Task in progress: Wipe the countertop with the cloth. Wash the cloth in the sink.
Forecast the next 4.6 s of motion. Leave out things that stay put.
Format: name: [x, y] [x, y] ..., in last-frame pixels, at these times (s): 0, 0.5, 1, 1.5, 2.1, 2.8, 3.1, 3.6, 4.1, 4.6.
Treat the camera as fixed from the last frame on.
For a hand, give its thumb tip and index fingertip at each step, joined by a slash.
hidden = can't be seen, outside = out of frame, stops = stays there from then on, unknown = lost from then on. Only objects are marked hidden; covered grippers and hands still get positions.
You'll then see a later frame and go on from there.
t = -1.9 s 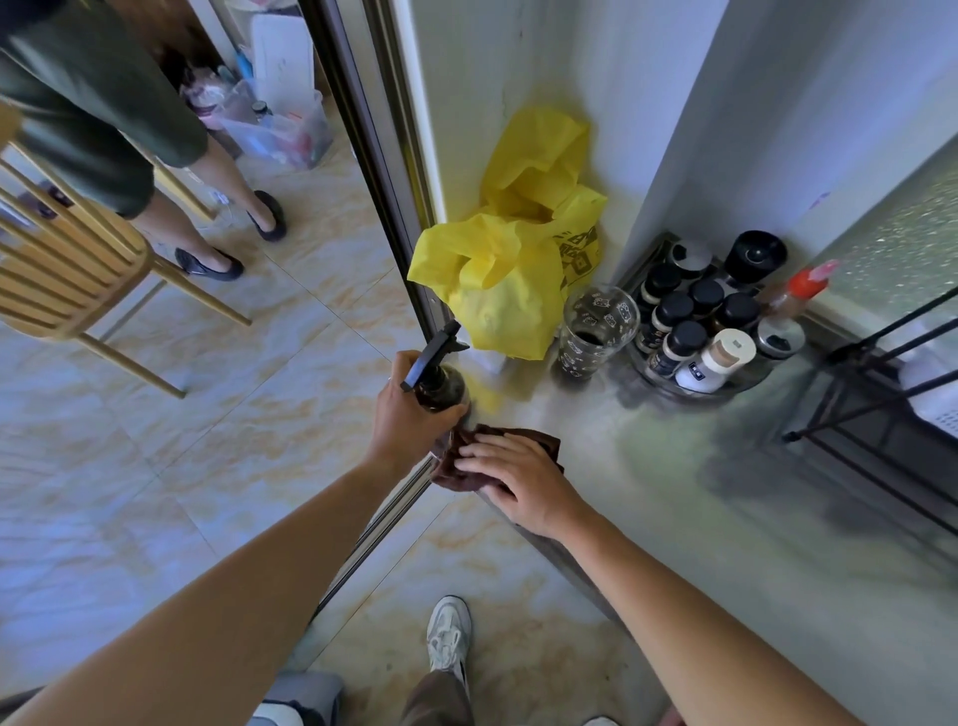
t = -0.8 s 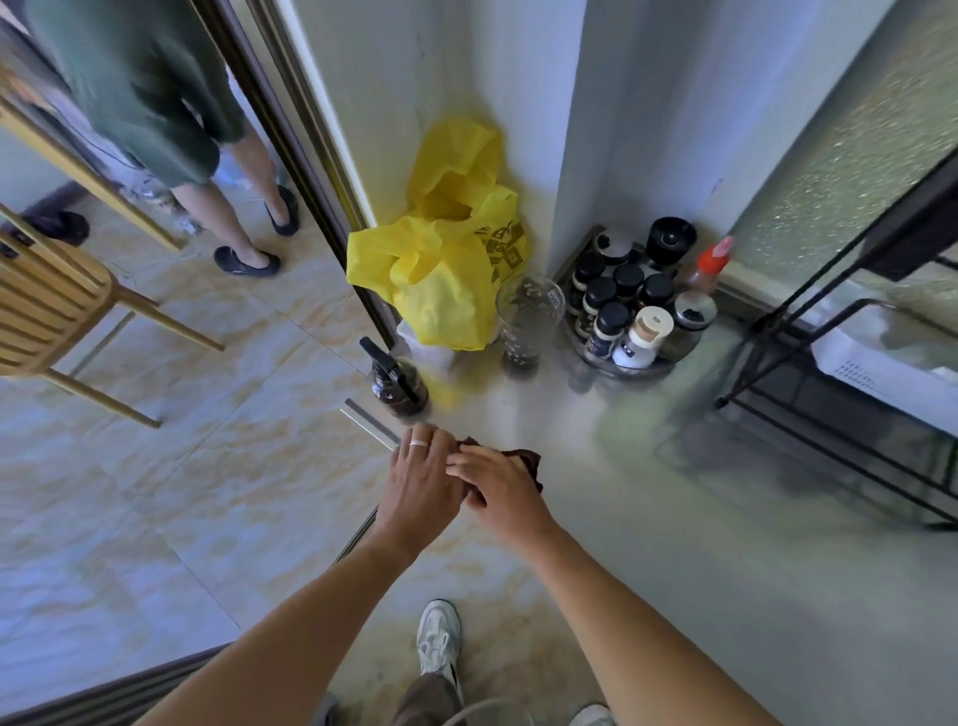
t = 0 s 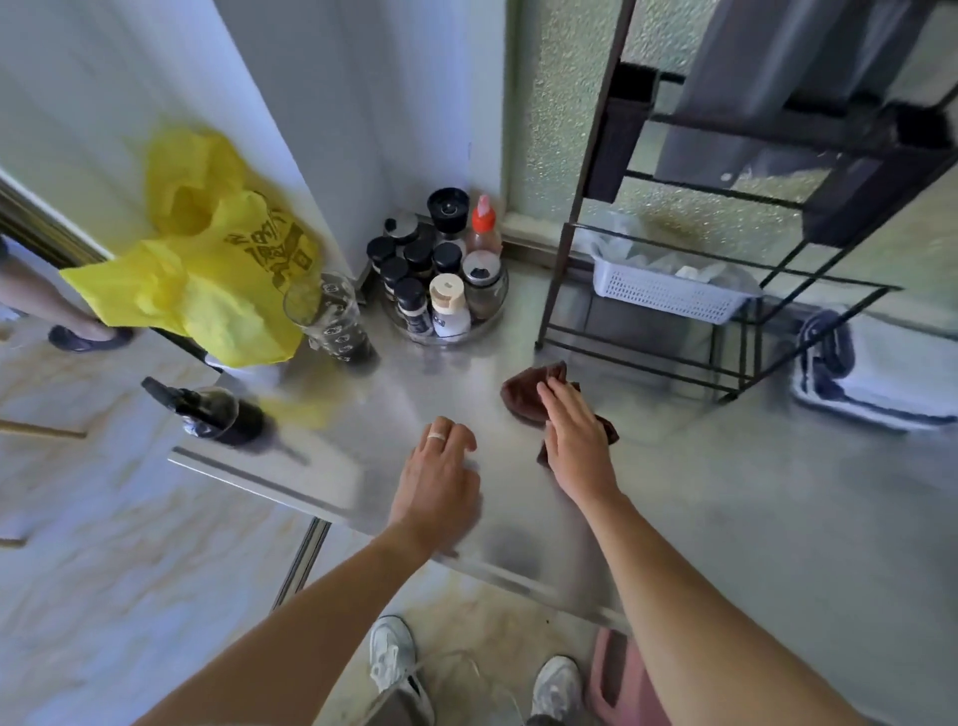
brown cloth: [551, 409] [720, 460] [755, 481] [662, 586] outside hidden hidden hidden hidden hidden
left hand: [463, 469]/[470, 451] [545, 469]/[560, 449] [608, 494]/[628, 478] [649, 535]/[664, 513] outside unknown
right hand: [551, 421]/[545, 386] [721, 478]/[718, 439] [738, 506]/[747, 471] [652, 564]/[631, 535] outside unknown

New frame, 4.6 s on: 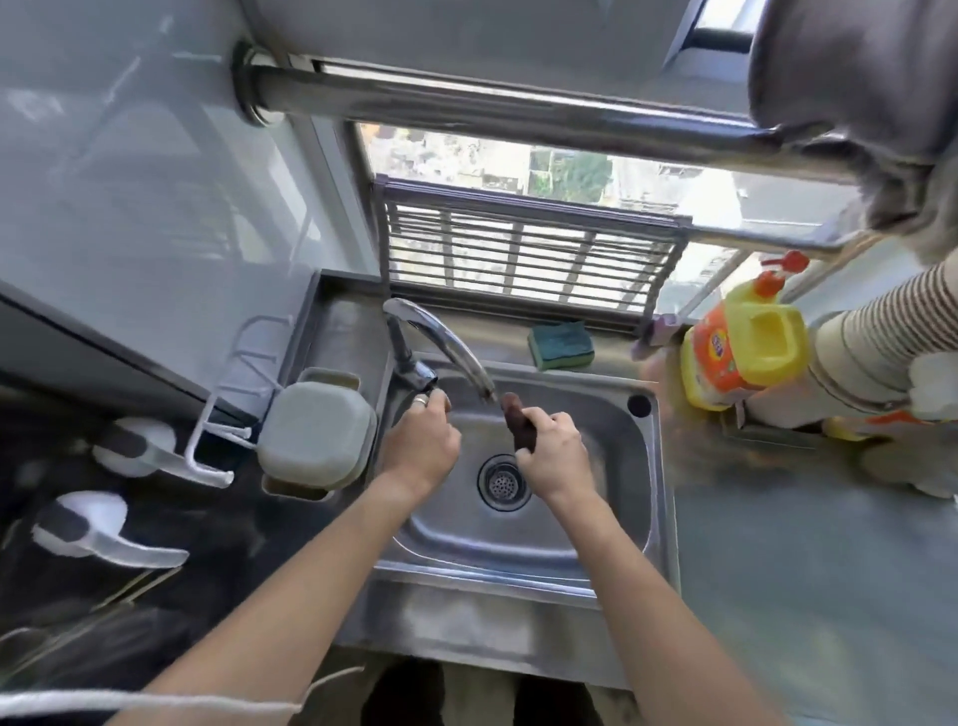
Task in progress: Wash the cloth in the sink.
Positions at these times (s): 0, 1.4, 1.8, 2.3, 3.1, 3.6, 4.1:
brown cloth: [518, 424] [493, 436] [497, 441] [500, 438] [513, 452] [511, 447] [487, 453]
left hand: [445, 426]/[446, 413] [441, 387]/[438, 395] [437, 394]/[438, 392] [423, 364]/[437, 380] [438, 376]/[438, 391] [437, 384]/[424, 393] [437, 386]/[422, 394]
right hand: [526, 451]/[522, 416] [500, 425]/[500, 411] [507, 433]/[506, 419] [508, 427]/[508, 413] [527, 447]/[521, 431] [525, 442]/[518, 425] [503, 439]/[498, 430]

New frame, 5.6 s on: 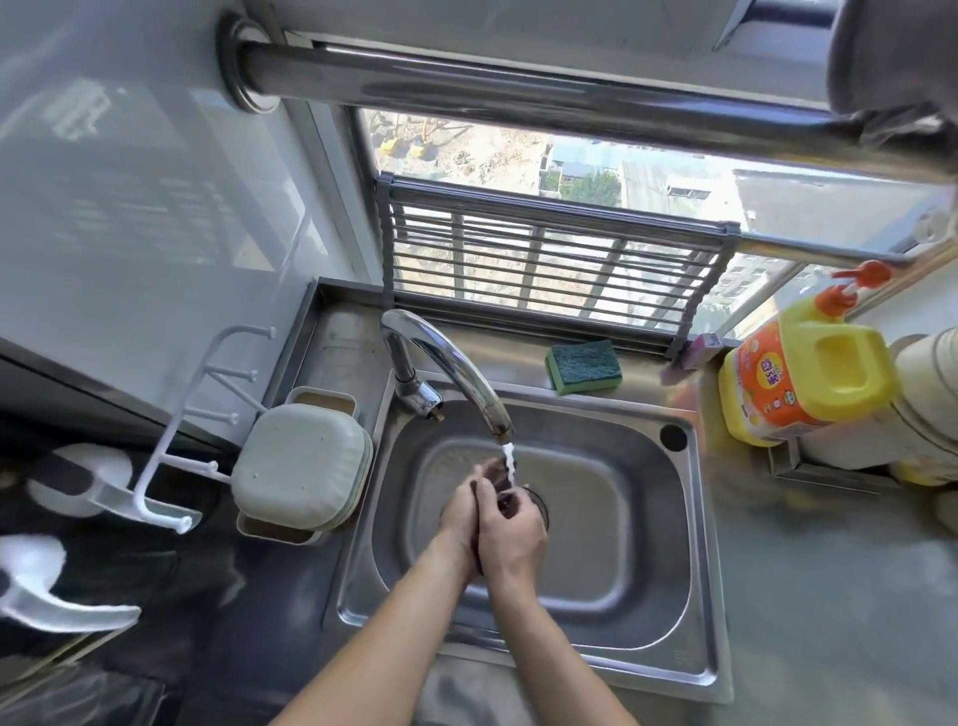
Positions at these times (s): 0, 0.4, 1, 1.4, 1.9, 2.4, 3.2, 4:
left hand: [489, 470]/[511, 485] [491, 442]/[521, 473] [524, 478]/[530, 474] [515, 484]/[507, 465] [491, 483]/[490, 465] [507, 475]/[503, 483] [497, 446]/[508, 462] [489, 439]/[499, 456]
right hand: [485, 478]/[482, 505] [495, 466]/[490, 468] [533, 452]/[515, 464] [517, 473]/[519, 489] [535, 482]/[557, 476] [526, 469]/[522, 475] [502, 473]/[510, 459] [519, 463]/[534, 441]

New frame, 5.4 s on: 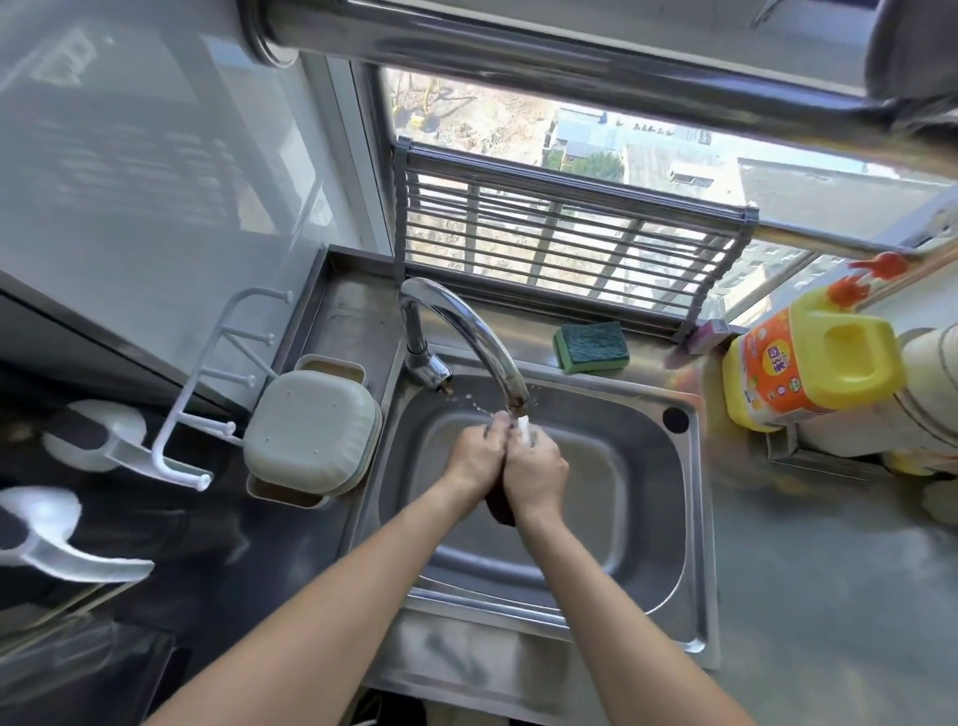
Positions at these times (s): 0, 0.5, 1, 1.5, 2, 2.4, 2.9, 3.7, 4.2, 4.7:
brown cloth: [501, 486] [509, 470] [513, 475] [517, 471] [524, 466] [511, 466] [524, 467] [515, 462] [512, 463] [516, 470]
left hand: [506, 417]/[520, 449] [503, 420]/[526, 436] [504, 430]/[519, 467] [506, 440]/[490, 433] [508, 435]/[504, 448] [506, 414]/[529, 441] [513, 430]/[524, 446] [491, 422]/[506, 436] [497, 422]/[523, 443] [505, 463]/[507, 441]
right hand: [525, 423]/[509, 438] [525, 428]/[505, 429] [532, 428]/[515, 447] [543, 449]/[534, 431] [539, 460]/[551, 440] [516, 418]/[515, 458] [543, 417]/[527, 442] [497, 429]/[509, 444] [513, 424]/[514, 456] [528, 452]/[543, 438]

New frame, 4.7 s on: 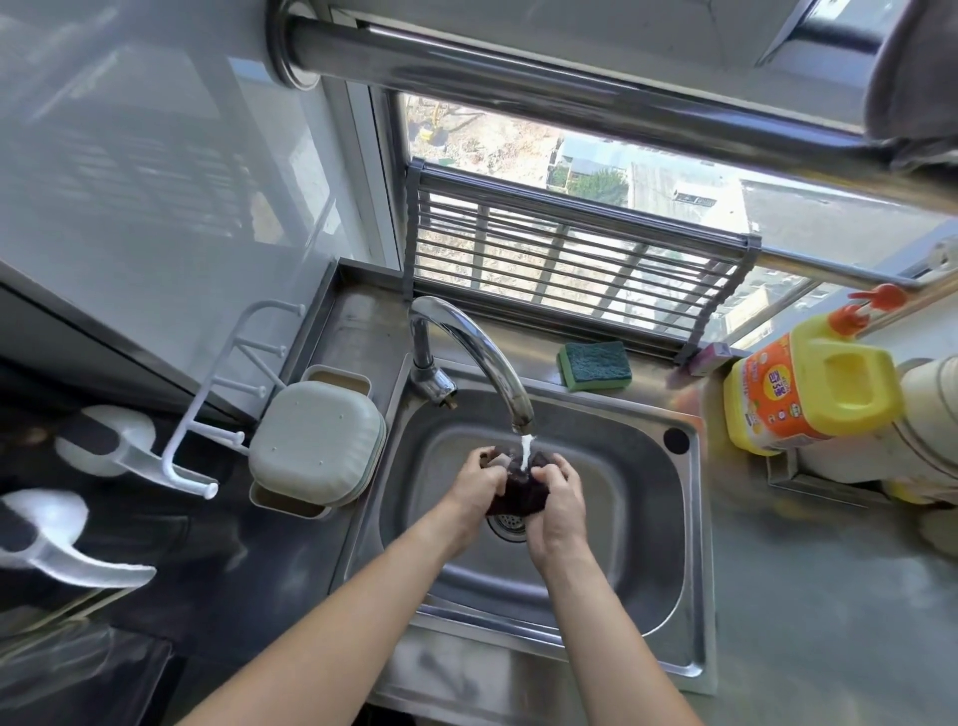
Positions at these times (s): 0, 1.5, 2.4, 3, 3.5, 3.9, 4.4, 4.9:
brown cloth: [518, 486] [511, 486] [520, 488] [527, 485] [507, 469] [530, 466] [520, 473] [527, 477]
left hand: [508, 479]/[510, 457] [494, 465]/[515, 475] [508, 453]/[503, 448] [512, 437]/[501, 465] [473, 425]/[489, 447] [495, 425]/[524, 464] [518, 458]/[495, 445] [503, 428]/[518, 463]
right hand: [530, 469]/[545, 454] [521, 457]/[531, 434] [559, 449]/[529, 458] [530, 451]/[523, 472] [521, 461]/[521, 442] [514, 437]/[520, 467] [554, 445]/[533, 448] [509, 458]/[518, 477]

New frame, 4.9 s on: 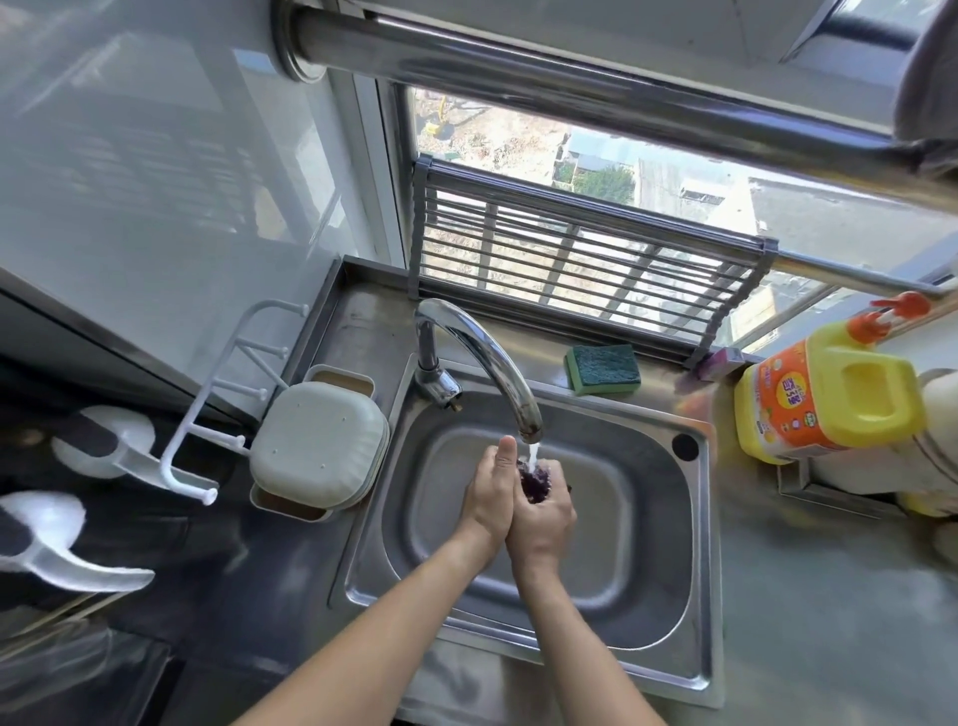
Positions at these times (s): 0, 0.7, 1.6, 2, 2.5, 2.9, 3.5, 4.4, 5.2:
brown cloth: [533, 484] [525, 475] [525, 496] [518, 497] [529, 499] [525, 505] [525, 495] [520, 516] [547, 522]
left hand: [509, 434]/[523, 468] [492, 422]/[493, 449] [522, 440]/[523, 459] [512, 432]/[536, 461] [510, 451]/[512, 463] [515, 448]/[541, 473] [520, 445]/[536, 464] [511, 456]/[534, 469] [541, 512]/[549, 513]
right hand: [515, 464]/[524, 483] [518, 466]/[537, 466] [542, 463]/[535, 437] [532, 440]/[517, 467] [546, 437]/[535, 453] [525, 446]/[529, 485] [546, 436]/[524, 450] [536, 442]/[516, 472] [574, 490]/[565, 467]

